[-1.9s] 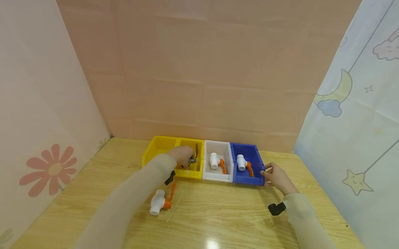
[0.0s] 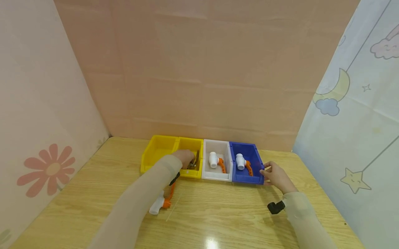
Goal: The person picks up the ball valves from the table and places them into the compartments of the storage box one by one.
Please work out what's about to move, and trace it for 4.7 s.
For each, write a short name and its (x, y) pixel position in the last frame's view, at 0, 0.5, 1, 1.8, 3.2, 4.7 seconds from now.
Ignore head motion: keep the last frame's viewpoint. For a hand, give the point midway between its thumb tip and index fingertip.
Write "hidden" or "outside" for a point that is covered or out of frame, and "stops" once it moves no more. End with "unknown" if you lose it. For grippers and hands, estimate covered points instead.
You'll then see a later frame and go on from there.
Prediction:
left hand: (191, 167) (189, 167) (187, 168) (187, 167) (194, 162) (178, 178)

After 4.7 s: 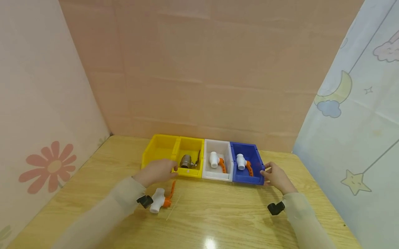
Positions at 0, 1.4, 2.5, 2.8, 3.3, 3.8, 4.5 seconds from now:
white ball valve with orange handle: (160, 201) (160, 201) (161, 201) (160, 201) (161, 200) (161, 195) (162, 161)
left hand: (178, 177) (171, 203) (170, 205) (169, 207) (170, 207) (170, 201) (173, 166)

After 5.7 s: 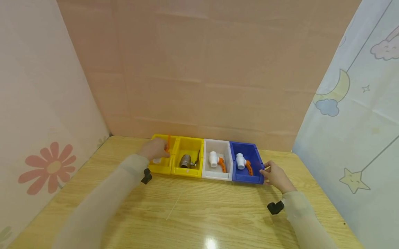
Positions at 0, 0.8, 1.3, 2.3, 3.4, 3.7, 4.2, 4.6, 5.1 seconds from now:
left hand: (168, 156) (168, 160) (168, 161) stops

